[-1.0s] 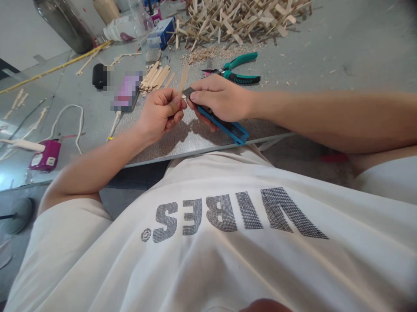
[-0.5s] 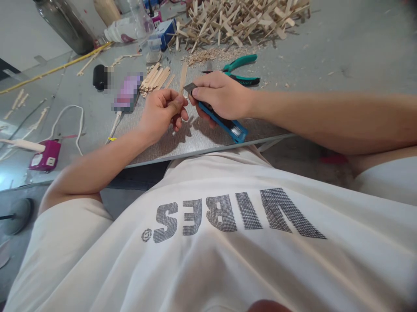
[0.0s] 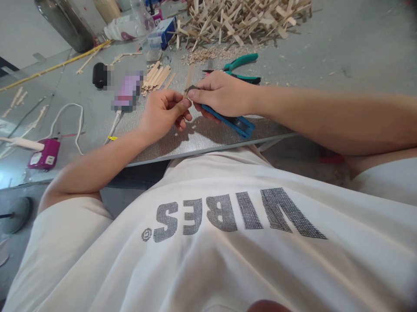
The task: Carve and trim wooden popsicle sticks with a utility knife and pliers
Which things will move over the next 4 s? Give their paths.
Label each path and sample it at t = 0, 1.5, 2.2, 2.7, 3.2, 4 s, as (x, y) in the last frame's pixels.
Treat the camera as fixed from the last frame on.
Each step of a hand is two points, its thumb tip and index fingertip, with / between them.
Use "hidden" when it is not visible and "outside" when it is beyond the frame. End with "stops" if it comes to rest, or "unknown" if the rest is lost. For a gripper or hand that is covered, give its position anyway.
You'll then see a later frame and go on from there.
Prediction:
blue utility knife: (222, 117) (224, 109) (224, 108) (215, 90) (219, 90) (229, 76)
right hand: (184, 97)/(201, 111) (187, 101)/(208, 108) (185, 76)/(206, 104) (198, 91)/(205, 94) (196, 100)/(197, 94) (204, 87)/(205, 79)

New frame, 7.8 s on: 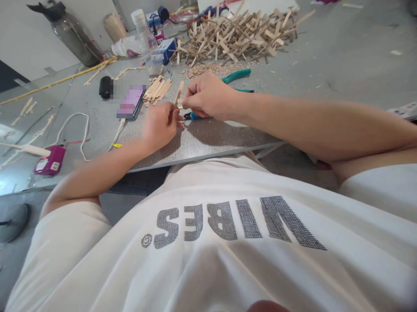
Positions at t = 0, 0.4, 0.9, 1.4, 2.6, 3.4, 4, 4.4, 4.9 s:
blue utility knife: (203, 114) (203, 114) (203, 114) (203, 114) (203, 114) (203, 112) (206, 106) (207, 101) (209, 110)
notched wooden popsicle stick: (179, 94) (181, 98) (182, 100) (177, 89) (189, 132) (194, 125) (181, 114) (179, 98) (182, 105)
left hand: (178, 110)/(176, 120) (178, 114)/(177, 125) (178, 118)/(175, 129) (172, 105)/(176, 111) (178, 132)/(175, 137) (183, 132)/(181, 131) (177, 118)/(172, 121) (179, 102)/(172, 107) (177, 113)/(174, 113)
right hand: (184, 109)/(191, 112) (180, 111)/(191, 109) (177, 113)/(191, 110) (180, 90)/(189, 96) (191, 128)/(196, 129) (192, 120)/(194, 114) (191, 111)/(193, 109) (188, 103)/(189, 98) (190, 111)/(195, 110)

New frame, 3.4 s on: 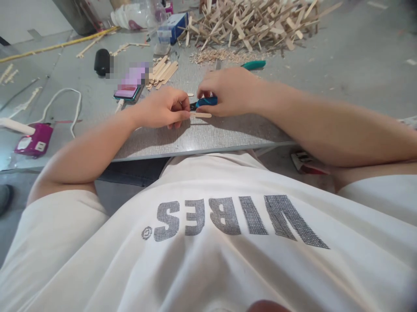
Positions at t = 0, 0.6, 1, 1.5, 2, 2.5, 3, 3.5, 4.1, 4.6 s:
blue utility knife: (214, 101) (219, 94) (221, 87) (221, 99) (219, 104) (218, 104) (218, 105) (218, 106) (219, 107) (224, 103)
notched wooden popsicle stick: (199, 115) (187, 101) (187, 82) (189, 91) (189, 99) (189, 100) (188, 101) (188, 103) (190, 103) (189, 80)
left hand: (187, 122)/(185, 121) (181, 106)/(176, 108) (186, 87)/(177, 92) (182, 99)/(179, 99) (179, 103)/(180, 105) (180, 104)/(182, 106) (180, 104)/(182, 107) (178, 105)/(181, 106) (182, 107)/(183, 107) (179, 90)/(181, 92)
right hand: (197, 109)/(200, 103) (198, 99)/(199, 97) (197, 89)/(197, 84) (197, 98)/(201, 99) (198, 103)/(206, 106) (197, 104)/(207, 109) (194, 103)/(206, 112) (196, 106)/(206, 113) (197, 108)/(210, 111) (197, 81)/(205, 103)

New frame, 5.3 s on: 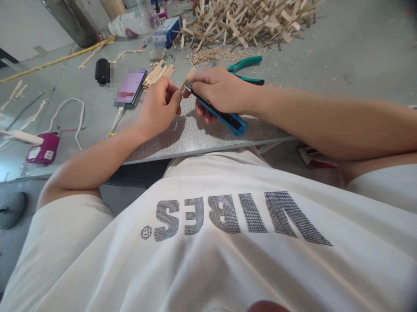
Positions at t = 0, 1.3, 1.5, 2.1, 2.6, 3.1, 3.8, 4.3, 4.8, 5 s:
blue utility knife: (219, 113) (212, 102) (211, 104) (211, 103) (217, 95) (216, 91) (217, 93) (217, 93) (217, 92) (217, 96)
notched wooden popsicle stick: (186, 81) (189, 70) (187, 74) (187, 67) (188, 72) (187, 75) (189, 79) (191, 80) stops
left hand: (180, 92)/(182, 97) (199, 97)/(179, 103) (195, 106)/(178, 107) (193, 92)/(176, 101) (193, 93)/(173, 101) (191, 94)/(173, 102) (195, 95)/(175, 104) stops
right hand: (192, 87)/(186, 98) (188, 89)/(197, 105) (189, 95)/(199, 108) (188, 79)/(201, 101) (192, 97)/(196, 99) (191, 95)/(196, 94) (190, 98)/(198, 99) (191, 99)/(201, 102) (194, 96)/(203, 100) (193, 102)/(199, 102)

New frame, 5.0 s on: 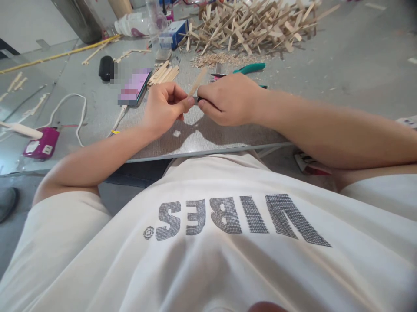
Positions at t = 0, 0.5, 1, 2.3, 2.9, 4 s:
blue utility knife: (222, 99) (221, 98) (221, 95) (222, 106) (222, 107) (220, 116)
notched wooden popsicle stick: (197, 83) (198, 83) (198, 82) (190, 74) (195, 69) (199, 75)
left hand: (198, 98)/(181, 102) (197, 100)/(181, 100) (197, 101)/(181, 103) (195, 92)/(183, 101) (196, 85)/(186, 98) (198, 97)/(183, 100)
right hand: (197, 103)/(203, 104) (199, 101)/(209, 102) (199, 97)/(204, 101) (188, 95)/(203, 98) (194, 91)/(205, 95) (194, 97)/(204, 106)

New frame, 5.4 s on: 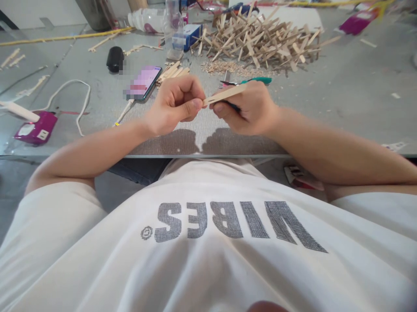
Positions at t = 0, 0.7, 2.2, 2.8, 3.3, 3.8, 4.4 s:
blue utility knife: (233, 107) (236, 107) hidden hidden (235, 106) (252, 91) (253, 89)
notched wooden popsicle stick: (224, 94) (226, 107) (226, 128) (230, 105) (226, 93) (221, 66) (206, 60)
left hand: (210, 101)/(195, 107) (206, 101)/(197, 110) (214, 122)/(199, 127) (210, 98)/(194, 111) (207, 87)/(193, 104) (209, 67)/(200, 90) (203, 55)/(195, 81)
right hand: (213, 107)/(208, 114) (211, 113)/(210, 112) (213, 136)/(204, 126) (213, 118)/(207, 111) (214, 106)/(208, 107) (230, 96)/(240, 99) (231, 92)/(243, 92)

